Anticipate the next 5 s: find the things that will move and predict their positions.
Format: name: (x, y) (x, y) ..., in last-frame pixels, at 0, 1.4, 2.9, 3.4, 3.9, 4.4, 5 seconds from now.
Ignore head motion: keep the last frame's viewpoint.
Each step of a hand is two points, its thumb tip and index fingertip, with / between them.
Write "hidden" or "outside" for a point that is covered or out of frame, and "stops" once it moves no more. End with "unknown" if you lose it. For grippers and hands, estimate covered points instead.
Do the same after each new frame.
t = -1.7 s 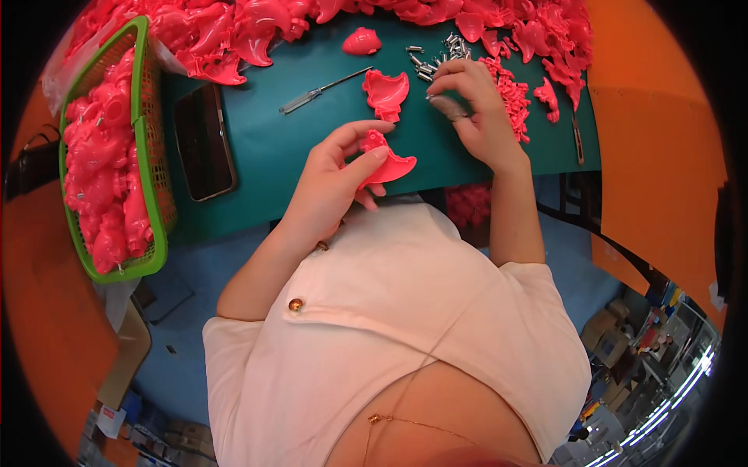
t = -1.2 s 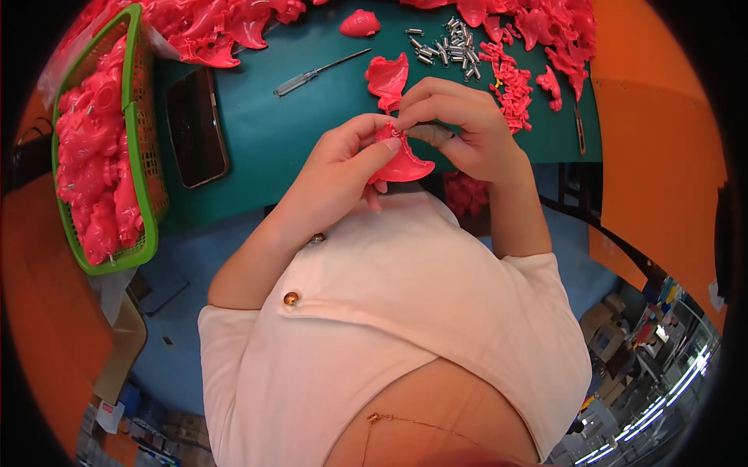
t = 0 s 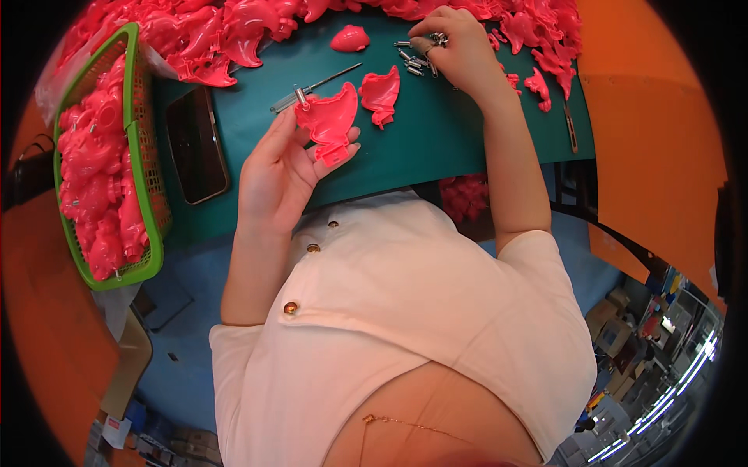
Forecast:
pink toy shell half with tab: (331, 121) (385, 151) (333, 128) (344, 133) (330, 133) (386, 126) (381, 125)
metal spring: (302, 98) (375, 111) (303, 96) (319, 109) (302, 114) (331, 106) (367, 97)
pink oval plastic cover: (349, 40) (349, 40) (389, 76) (392, 127) (438, 130) (381, 140) (373, 136)
left hand: (282, 113)/(313, 99) (360, 118)/(392, 125) (307, 102)/(332, 95) (385, 144)/(359, 106) (331, 115)/(339, 103) (346, 97)/(387, 86) (345, 86)/(391, 74)
right hand: (423, 38)/(426, 33) (407, 135)/(399, 121) (412, 80)/(397, 64) (403, 136)/(401, 101) (443, 136)/(448, 130) (403, 150)/(404, 137) (393, 151)/(391, 138)

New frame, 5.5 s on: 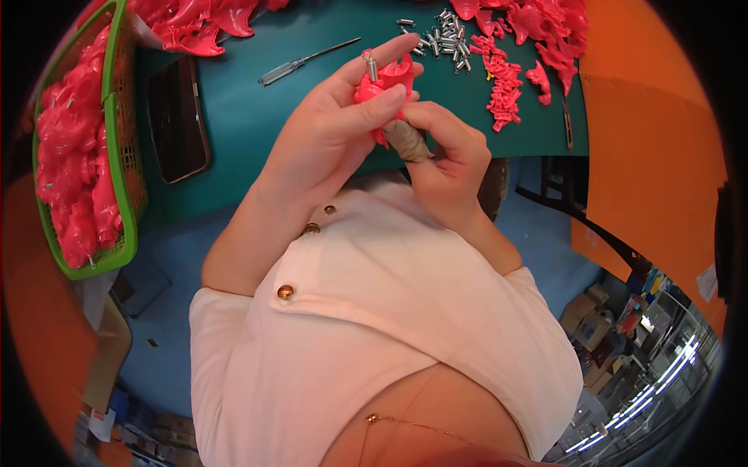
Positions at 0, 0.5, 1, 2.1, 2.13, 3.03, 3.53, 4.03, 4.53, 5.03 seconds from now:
pink toy shell half with tab: (389, 91) (347, 116) (357, 120) (379, 107) (379, 106) (362, 115) (372, 117) (371, 118) (370, 109) (378, 123)
metal spring: (373, 69) (329, 79) (350, 82) (350, 64) (350, 63) (363, 70) (382, 73) (382, 71) (375, 59) (395, 75)
pink oval plastic cover: (373, 97) (322, 109) (332, 110) (348, 96) (348, 95) (362, 106) (380, 112) (377, 113) (374, 99) (389, 120)
pink toy shell half: (539, 81) (539, 81) (539, 81) (443, 105) (442, 105) (394, 120) (411, 119) (410, 121) (407, 116) (420, 129)
left hand: (393, 79)/(405, 49) (306, 82)/(346, 84) (325, 91)/(361, 97) (354, 103)/(365, 82) (356, 102)/(365, 80) (382, 126)/(373, 74) (391, 139)/(380, 77) (390, 138)/(379, 76) (384, 120)/(381, 71) (399, 144)/(388, 79)
right hand: (386, 127)/(392, 116) (551, 73)/(560, 68) (536, 109)/(553, 90) (430, 176)/(456, 70) (427, 175)/(453, 70) (392, 176)/(401, 99) (398, 166)/(416, 92) (395, 168)/(416, 94) (397, 185)/(410, 83) (405, 176)/(426, 99)

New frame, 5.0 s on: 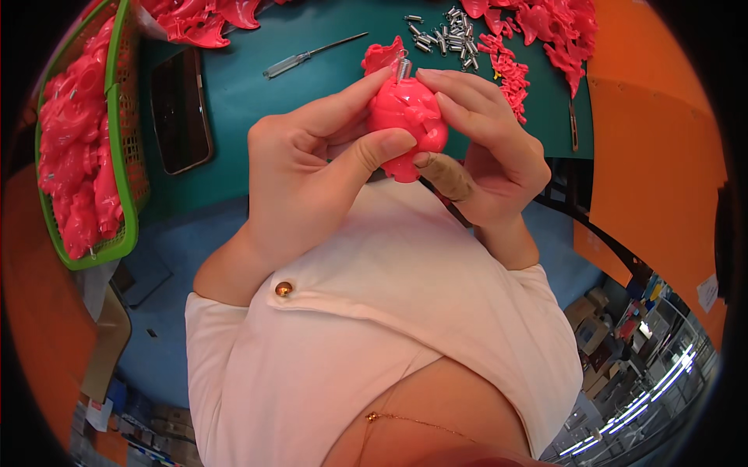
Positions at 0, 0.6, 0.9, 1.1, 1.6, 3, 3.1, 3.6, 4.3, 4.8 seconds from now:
pink toy shell half with tab: (385, 117) (382, 113) (381, 113) (379, 112) (378, 117) (369, 95) (364, 92) (364, 100) (378, 116) (389, 117)
metal spring: (403, 69) (398, 66) (397, 66) (396, 66) (397, 70) (372, 57) (372, 51) (370, 55) (389, 74) (403, 81)
pink oval plastic cover: (395, 113) (391, 111) (390, 110) (388, 110) (390, 115) (372, 94) (369, 90) (371, 94) (392, 120) (407, 127)
pink toy shell half: (427, 124) (427, 121) (428, 121) (428, 120) (430, 125) (405, 105) (402, 100) (407, 107) (426, 120) (443, 125)
left hand: (405, 138)/(396, 72) (399, 136)/(389, 70) (399, 139)/(388, 71) (399, 141)/(385, 71) (398, 143)/(387, 72) (386, 121)/(368, 67) (391, 113)/(372, 67) (394, 118)/(383, 71) (410, 146)/(394, 82) (419, 153)/(403, 77)
right hand: (410, 171)/(433, 94) (407, 165)/(432, 95) (413, 162)/(435, 94) (415, 164)/(434, 96) (419, 166)/(440, 97) (387, 168)/(408, 80) (385, 167)/(408, 75) (399, 180)/(420, 80) (413, 160)/(434, 100) (434, 165)/(453, 103)

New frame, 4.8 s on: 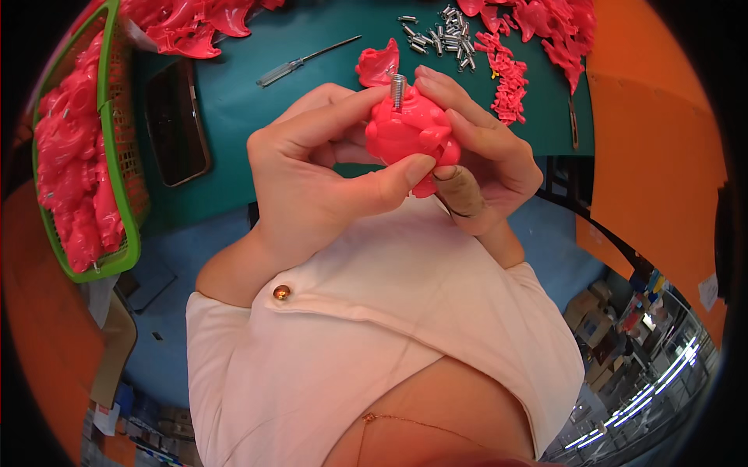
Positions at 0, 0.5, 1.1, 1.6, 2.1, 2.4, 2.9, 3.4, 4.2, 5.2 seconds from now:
pink toy shell half with tab: (383, 128) (382, 127) (372, 113) (375, 114) (390, 127) (391, 129) (390, 135) (389, 127) (392, 92) (363, 111)
metal spring: (397, 90) (396, 89) (382, 60) (381, 63) (409, 84) (412, 91) (412, 93) (410, 82) (370, 40) (340, 70)
pink oval plastic cover: (402, 138) (400, 137) (382, 109) (382, 110) (403, 134) (406, 140) (406, 147) (405, 136) (371, 78) (339, 98)
pink toy shell half: (438, 134) (436, 131) (419, 117) (422, 121) (438, 133) (439, 136) (442, 141) (441, 132) (450, 92) (443, 66)
left hand: (415, 163)/(397, 85) (414, 163)/(396, 86) (405, 136)/(394, 73) (401, 140)/(394, 76) (415, 164)/(403, 82) (416, 172)/(401, 84) (414, 180)/(403, 83) (414, 170)/(403, 80) (387, 96)/(384, 58) (337, 103)/(353, 84)
right hand: (430, 176)/(449, 113) (429, 173)/(451, 112) (403, 181)/(427, 87) (406, 181)/(430, 95) (421, 185)/(450, 117) (429, 188)/(453, 120) (435, 194)/(460, 121) (431, 185)/(453, 117) (427, 160)/(461, 63) (485, 71)/(447, 53)

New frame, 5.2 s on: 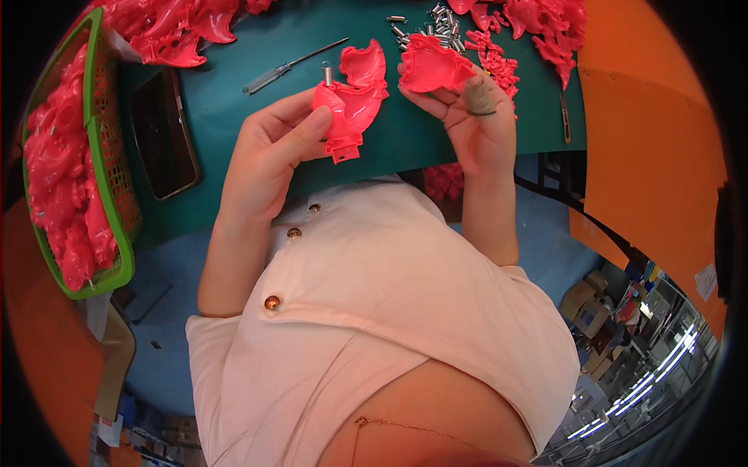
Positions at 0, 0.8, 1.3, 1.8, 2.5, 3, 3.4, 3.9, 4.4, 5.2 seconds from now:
pink toy shell half with tab: (353, 117) (382, 141) (375, 145) (400, 158) (405, 160) (402, 137) (389, 125) (390, 126) (393, 125) (373, 102)
metal spring: (327, 76) (367, 100) (361, 107) (395, 118) (400, 139) (377, 92) (365, 75) (370, 75) (371, 75) (343, 60)
pink oval plastic cover: (327, 105) (360, 132) (352, 136) (384, 147) (381, 165) (369, 131) (364, 113) (365, 114) (368, 114) (341, 94)
pink toy shell half: (434, 68) (433, 75) (415, 102) (434, 112) stops
small pink plastic pin: hidden hidden hidden hidden (414, 117) (430, 68) (390, 82) (389, 86) (387, 86) hidden
left hand: (326, 111)/(342, 89) (362, 135)/(382, 112) (355, 138)/(376, 117) (386, 148)/(403, 137) (383, 185)/(404, 127) (368, 145)/(397, 98) (360, 120)/(376, 87) (367, 122)/(381, 89) (377, 128)/(390, 93) (326, 95)/(359, 79)
right hand: (476, 72)/(437, 54) (456, 77)/(437, 64) (433, 96)/(427, 74) (410, 109)/(391, 98) (417, 134)/(415, 122) (451, 63)/(434, 50) (410, 91)/(407, 69) (412, 103)/(405, 87) (413, 102)/(407, 83) (513, 22)/(520, 16)

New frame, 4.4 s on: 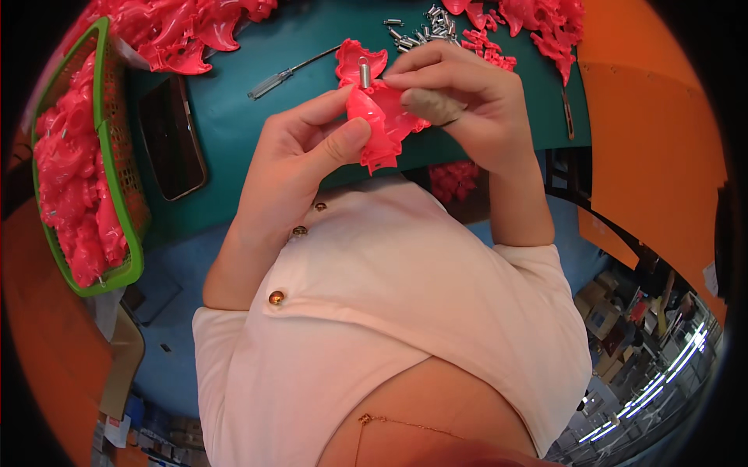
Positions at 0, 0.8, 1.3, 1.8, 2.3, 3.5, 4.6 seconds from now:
pink toy shell half with tab: (388, 123) (369, 102) (359, 110) (363, 113) (393, 115) (387, 126) (397, 144)
metal spring: (365, 76) (339, 62) (330, 73) (335, 72) (351, 70) (366, 71) (415, 96)
pink oval plastic cover: (363, 113) (338, 95) (329, 102) (335, 103) (362, 107) (376, 116) (412, 152)
pink toy shell half: hidden hidden (529, 67) (525, 65) (489, 104) (429, 127) (448, 147)
left hand: (371, 125)/(385, 92) (323, 96)/(357, 80) (315, 106)/(350, 91) (321, 107)/(354, 91) (361, 118)/(374, 88) (386, 138)/(388, 80) (412, 187)/(407, 89)
right hand: (407, 100)/(400, 82) (510, 20)/(517, 13) (545, 66)/(544, 62) (516, 64)/(538, 53) (498, 184)/(525, 68) (433, 192)/(438, 88) (445, 207)/(454, 124)

